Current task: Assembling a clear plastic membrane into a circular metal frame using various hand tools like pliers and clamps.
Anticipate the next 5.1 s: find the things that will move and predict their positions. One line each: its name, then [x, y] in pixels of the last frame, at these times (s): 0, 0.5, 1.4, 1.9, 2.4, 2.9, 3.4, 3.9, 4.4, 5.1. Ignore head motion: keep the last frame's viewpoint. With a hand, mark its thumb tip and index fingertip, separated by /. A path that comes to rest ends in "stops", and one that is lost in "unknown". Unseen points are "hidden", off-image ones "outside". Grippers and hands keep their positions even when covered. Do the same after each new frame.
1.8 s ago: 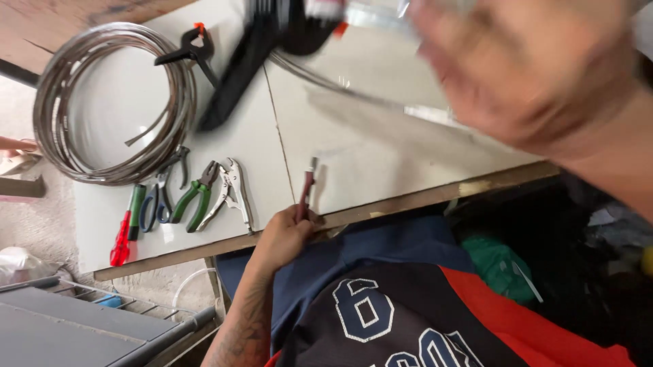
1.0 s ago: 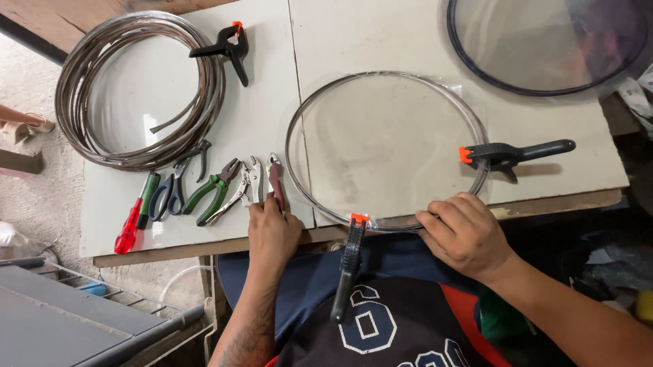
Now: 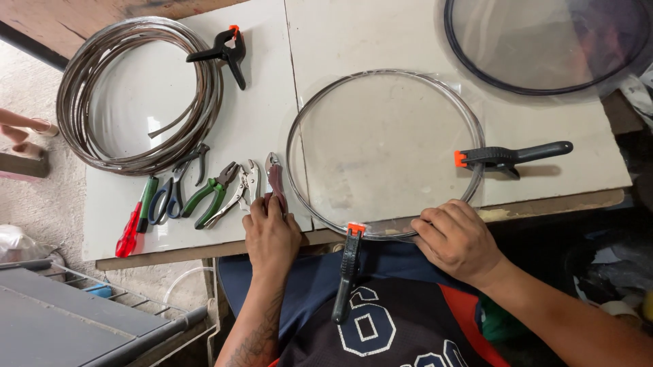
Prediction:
circular metal frame with clear membrane: [385, 154] [387, 155] [395, 139] [393, 136] [395, 144] [396, 143] [397, 150] [396, 148] [397, 148] [403, 148]
black spring clamp with orange tips: [349, 267] [350, 268] [382, 259] [381, 251] [376, 258] [366, 258] [351, 261] [352, 261] [354, 262] [358, 258]
left hand: [290, 219]/[274, 199] [291, 218]/[275, 199] [378, 273]/[378, 245] [389, 277]/[384, 253] [389, 288]/[378, 248] [378, 307]/[373, 270] [357, 308]/[363, 271] [359, 306]/[359, 276] [358, 306]/[364, 281] [361, 303]/[357, 286]
right hand: [414, 226]/[418, 226] [416, 225]/[420, 227] [438, 210]/[444, 205] [438, 225]/[456, 236] [385, 219]/[381, 231] [395, 224]/[386, 227] [375, 245]/[380, 230] [373, 243]/[370, 229] [374, 242]/[372, 229] [377, 238]/[378, 233]

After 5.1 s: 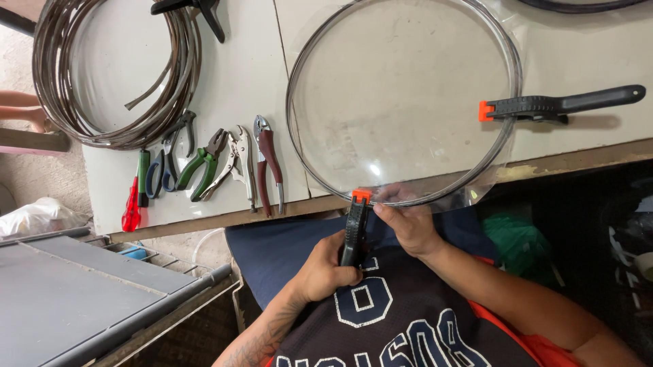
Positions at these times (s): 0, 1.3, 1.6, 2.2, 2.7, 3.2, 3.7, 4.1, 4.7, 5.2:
circular metal frame with clear membrane: [404, 99] [409, 92] [406, 94] [407, 113] [326, 113] [311, 89] [376, 85] [386, 75] [386, 83] [372, 99]
black spring clamp with orange tips: [355, 228] [361, 215] [362, 219] [395, 253] [389, 217] [464, 112] [515, 31] outside outside [426, 12]
left hand: [358, 276]/[354, 258] [366, 254]/[363, 248] [374, 243]/[369, 235] [262, 120]/[277, 123] [198, 152]/[210, 150] [306, 202]/[294, 184] [333, 233]/[334, 217] [251, 223]/[242, 210] [243, 212]/[231, 199] [254, 209]/[219, 170]
right hand: [376, 206]/[378, 200] [375, 195]/[380, 195] [378, 197]/[381, 191] [440, 202]/[426, 191] [423, 143]/[371, 149] [475, 186]/[459, 180] [442, 146]/[460, 111] [474, 108]/[484, 77] [492, 73]/[535, 24] [443, 207]/[444, 205]

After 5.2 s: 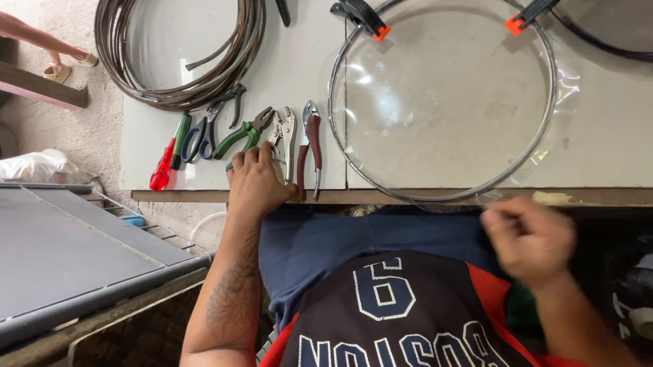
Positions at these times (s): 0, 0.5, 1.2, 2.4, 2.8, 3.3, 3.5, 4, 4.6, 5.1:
silver locking pliers: [283, 141] [270, 172] [424, 183] [319, 220] [333, 226] [342, 226] [350, 228] [380, 237] [389, 225] [393, 222]
left hand: [294, 188]/[266, 144] [277, 200]/[278, 172] [363, 224]/[348, 200] [299, 269]/[344, 217] [348, 285]/[349, 215] [357, 283]/[360, 219] [362, 293]/[367, 221] [375, 293]/[385, 223] [385, 277]/[393, 212] [387, 271]/[394, 208]
right hand: [489, 213]/[489, 212] [382, 241]/[380, 231] [436, 171]/[415, 166] [418, 236]/[412, 242] [414, 210]/[409, 207] [433, 213]/[445, 214] [427, 204]/[443, 187] [417, 184]/[421, 184] [409, 171]/[420, 179] [413, 164]/[425, 184]

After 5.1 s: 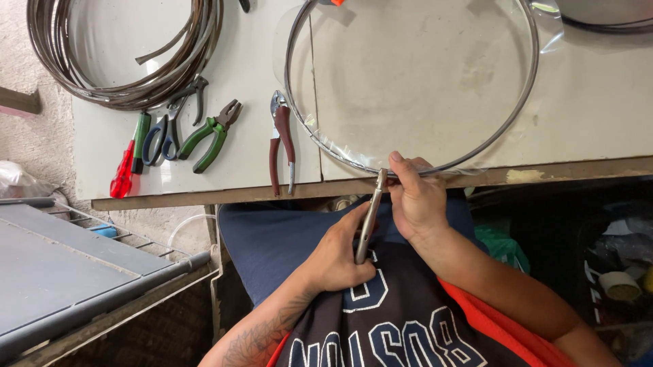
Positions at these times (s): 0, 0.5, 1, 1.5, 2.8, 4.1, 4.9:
silver locking pliers: [371, 215] [372, 216] [370, 215] [369, 216] [357, 231] [361, 230] [367, 224]
left hand: [369, 265]/[371, 200] [368, 263]/[375, 198] [370, 263]/[375, 197] [368, 262]/[371, 201] [354, 286]/[360, 218] [359, 283]/[366, 222] [364, 278]/[377, 236]
right hand: [387, 154]/[400, 174] [391, 150]/[407, 177] [393, 145]/[408, 178] [396, 145]/[403, 178] [383, 176]/[387, 184] [393, 167]/[401, 184] [389, 169]/[399, 188]

